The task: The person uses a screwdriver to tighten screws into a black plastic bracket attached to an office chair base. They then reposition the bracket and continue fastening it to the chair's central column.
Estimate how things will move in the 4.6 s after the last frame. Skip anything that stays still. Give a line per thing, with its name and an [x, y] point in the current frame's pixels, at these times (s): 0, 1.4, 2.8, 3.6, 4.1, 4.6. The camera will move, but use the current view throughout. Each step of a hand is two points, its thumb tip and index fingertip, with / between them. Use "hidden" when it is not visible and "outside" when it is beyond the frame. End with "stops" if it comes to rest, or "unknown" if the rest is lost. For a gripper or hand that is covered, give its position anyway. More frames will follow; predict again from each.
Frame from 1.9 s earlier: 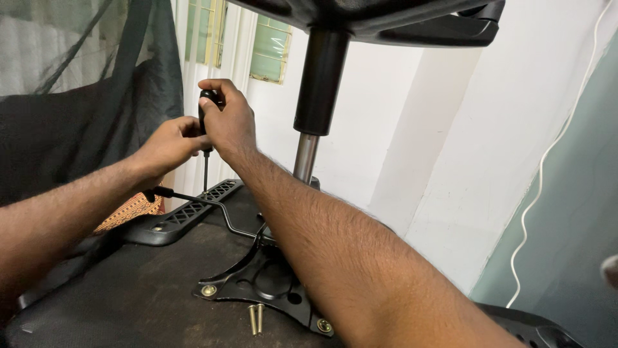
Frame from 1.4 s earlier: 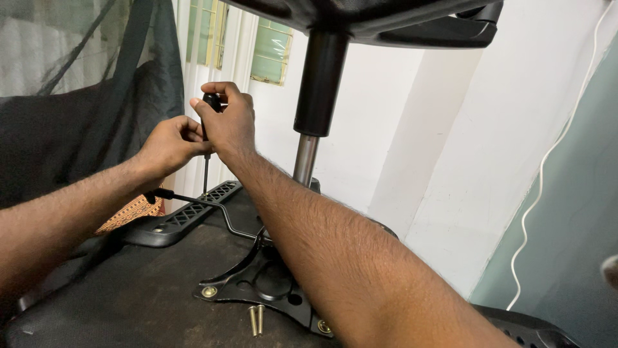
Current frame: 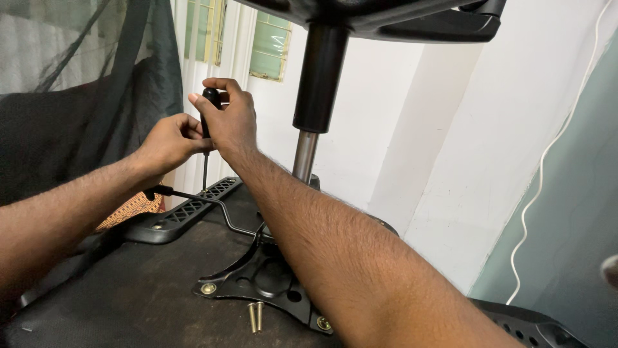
right hand: [195, 97]/[208, 85] [200, 100]/[208, 89] [214, 98]/[220, 85] [214, 95]/[213, 83] [211, 98]/[215, 86] [205, 97]/[213, 88]

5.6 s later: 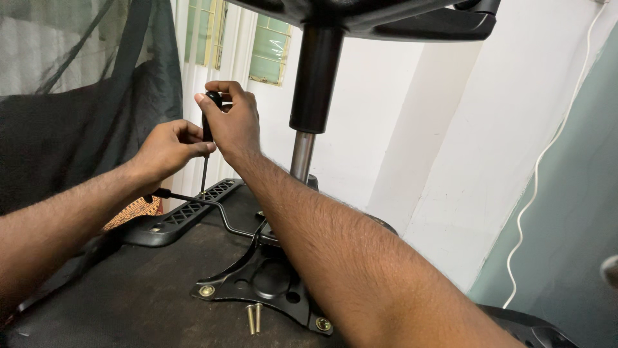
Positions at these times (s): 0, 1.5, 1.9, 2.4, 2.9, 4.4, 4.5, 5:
right hand: [202, 98]/[211, 91] [205, 102]/[207, 89] [201, 102]/[208, 90] [207, 100]/[209, 89] [212, 99]/[209, 85] [200, 100]/[201, 88] [194, 102]/[200, 90] [196, 97]/[198, 84]

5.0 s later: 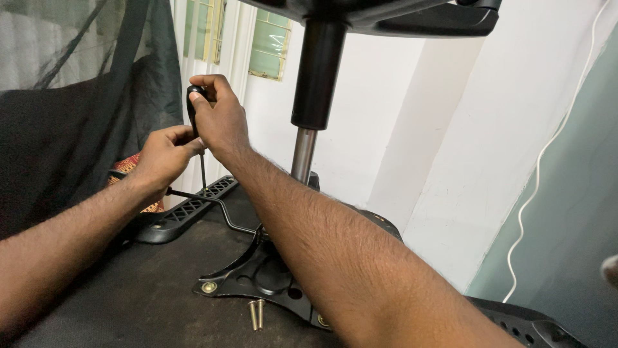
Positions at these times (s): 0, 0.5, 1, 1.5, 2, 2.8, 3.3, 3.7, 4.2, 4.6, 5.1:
left hand: [204, 142]/[208, 140] [208, 134]/[204, 135] [201, 138]/[195, 132] [199, 127]/[202, 118] [202, 126]/[207, 121] [202, 135]/[202, 125] [206, 137]/[205, 128] [206, 142]/[197, 128] [205, 145]/[196, 125] [209, 139]/[211, 131] [213, 143]/[208, 138]
right hand: [193, 94]/[195, 81] [190, 99]/[190, 84] [180, 102]/[190, 87] [198, 96]/[199, 83] [200, 96]/[202, 83] [205, 96]/[203, 83] [203, 93]/[205, 80] [192, 95]/[198, 87] [191, 97]/[199, 88] [211, 94]/[208, 85] [205, 101]/[208, 85]

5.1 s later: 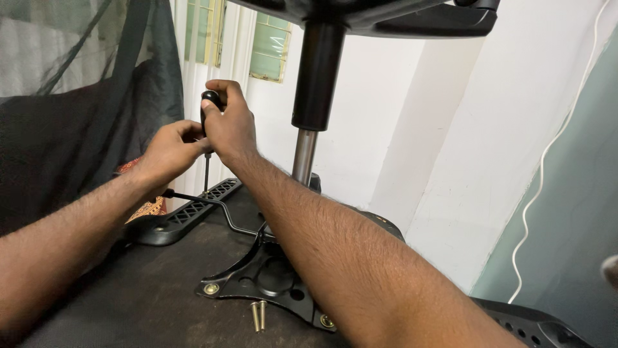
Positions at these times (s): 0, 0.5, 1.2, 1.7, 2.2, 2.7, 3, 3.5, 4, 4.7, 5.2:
black-handled screwdriver: [208, 137] [207, 137] [227, 137] [234, 140] [299, 172] [317, 199] [317, 196] [273, 181] [232, 131] [232, 142] [243, 147]
long metal bolt: [206, 192] [207, 192] [206, 192] [218, 162] [242, 238] [240, 279] [238, 311] stops
left hand: [214, 144]/[209, 138] [213, 149]/[201, 143] [207, 190]/[202, 186] [220, 150]/[221, 156] [241, 241]/[242, 238] [252, 307]/[244, 288] [253, 287]/[241, 279] [210, 160]/[198, 168] [215, 148]/[222, 142] [231, 150]/[235, 146] [244, 207]/[224, 215]
right hand: [205, 101]/[209, 86] [200, 106]/[206, 85] [238, 111]/[242, 94] [235, 103]/[243, 78] [313, 124]/[322, 99] [324, 150]/[336, 127] [318, 156]/[341, 124] [256, 161]/[275, 107] [218, 111]/[239, 78] [231, 119]/[241, 101] [243, 126]/[254, 110]

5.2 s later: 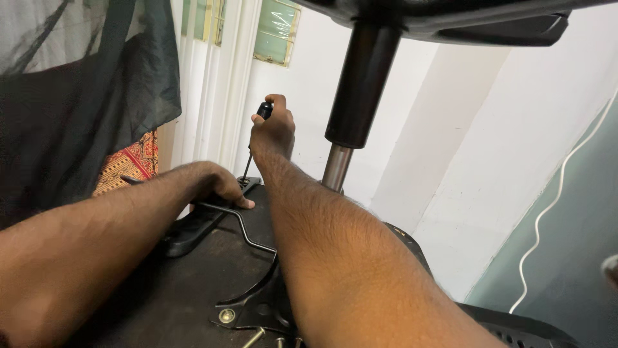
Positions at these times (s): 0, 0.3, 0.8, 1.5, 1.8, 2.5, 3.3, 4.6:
black-handled screwdriver: [255, 142] [258, 141] [256, 133] [256, 138] [253, 140] [240, 134] [394, 220] [377, 214]
upside-down black office chair: [297, 276] [297, 276] [297, 276] [297, 276] [297, 276] [297, 276] [319, 268] [316, 259]
left hand: [254, 204]/[232, 210] [250, 206]/[231, 212] [240, 203]/[223, 203] [252, 153]/[239, 148] [254, 147]/[252, 154] [269, 230]/[281, 216] [362, 186]/[350, 191] [384, 104]/[349, 141]
right hand: [255, 120]/[267, 103] [255, 115]/[269, 96] [256, 104]/[269, 88] [256, 112]/[271, 94] [253, 111]/[268, 92] [224, 114]/[222, 74] [356, 179]/[350, 172] [338, 184]/[341, 189]

